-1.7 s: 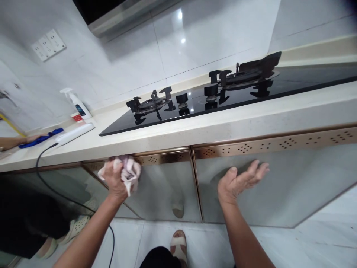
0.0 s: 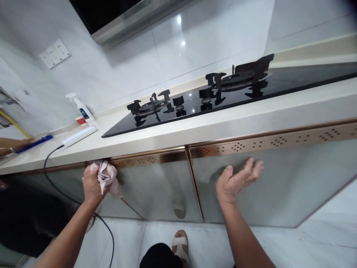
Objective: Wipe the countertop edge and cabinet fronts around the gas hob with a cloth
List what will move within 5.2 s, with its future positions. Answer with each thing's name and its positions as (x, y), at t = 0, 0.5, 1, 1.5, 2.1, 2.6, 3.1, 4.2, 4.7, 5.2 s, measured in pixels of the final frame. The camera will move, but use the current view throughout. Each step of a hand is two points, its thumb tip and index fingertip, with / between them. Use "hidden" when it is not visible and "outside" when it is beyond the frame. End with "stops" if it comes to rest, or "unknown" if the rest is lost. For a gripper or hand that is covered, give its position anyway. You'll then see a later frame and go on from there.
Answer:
pale pink cloth: hidden (120, 174) (167, 183) (186, 186) (188, 202) (134, 167) (174, 164) hidden (285, 104) (128, 145)
right hand: (228, 168)/(251, 159) (228, 168)/(251, 160) (229, 169)/(253, 160) (222, 174)/(230, 165) (185, 199)/(196, 176) (139, 177)/(126, 162) (173, 172)/(164, 158) unknown

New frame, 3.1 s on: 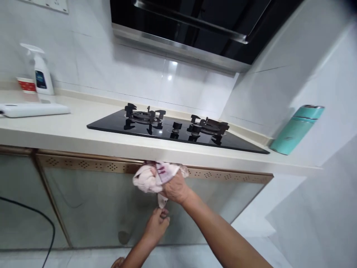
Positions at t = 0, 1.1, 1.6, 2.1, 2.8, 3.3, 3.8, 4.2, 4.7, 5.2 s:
pale pink cloth: (158, 178) hidden (239, 155) (133, 148) (232, 159) (276, 158) (200, 151) (146, 147) (153, 151) (152, 154)
left hand: (170, 217)/(169, 214) (131, 147)/(129, 140) (131, 146)/(130, 141) (118, 150)/(122, 142) (124, 146)/(124, 139) (129, 145)/(127, 140) (130, 146)/(127, 141) (120, 149)/(124, 141) (168, 154)/(164, 140) (182, 137)/(171, 140)

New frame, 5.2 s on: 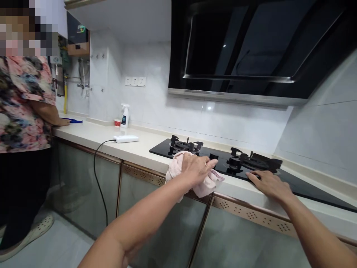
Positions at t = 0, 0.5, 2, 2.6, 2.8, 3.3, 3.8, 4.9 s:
pale pink cloth: (192, 176) (178, 171) (240, 192) (172, 154) (140, 150) (158, 151) (202, 165) (167, 163)
left hand: (218, 165)/(209, 167) (191, 182)/(187, 164) (264, 208)/(259, 181) (178, 150)/(174, 145) (151, 145)/(144, 140) (169, 144)/(165, 144) (207, 162)/(201, 155) (172, 160)/(169, 155)

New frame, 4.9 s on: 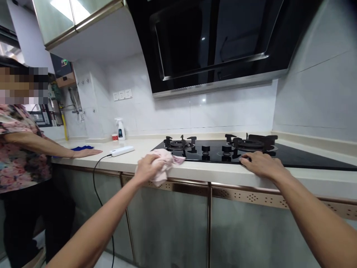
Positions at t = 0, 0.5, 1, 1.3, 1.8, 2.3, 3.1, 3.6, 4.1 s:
pale pink cloth: (160, 166) (236, 180) (234, 177) (184, 174) (122, 167) (168, 171) (213, 173) (275, 166) (346, 177)
left hand: (163, 162)/(161, 158) (254, 183)/(239, 170) (245, 189)/(236, 161) (185, 184)/(181, 160) (119, 169)/(116, 154) (171, 178)/(169, 157) (165, 154)/(167, 151) (186, 159)/(185, 158) (188, 158)/(186, 158)

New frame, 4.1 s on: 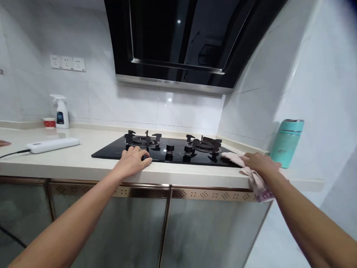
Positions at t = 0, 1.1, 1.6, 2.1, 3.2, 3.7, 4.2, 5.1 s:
pale pink cloth: (257, 174) (256, 178) (262, 155) (255, 165) (234, 171) (225, 165) (219, 160) (165, 146)
right hand: (238, 153)/(241, 158) (251, 173)/(253, 168) (260, 135)/(261, 138) (225, 153)/(230, 152) (216, 163)/(220, 166) unknown

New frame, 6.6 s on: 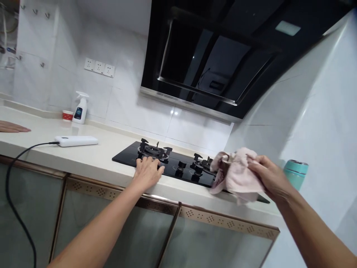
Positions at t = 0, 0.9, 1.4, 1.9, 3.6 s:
pale pink cloth: hidden (196, 176) (209, 192) (261, 210) hidden

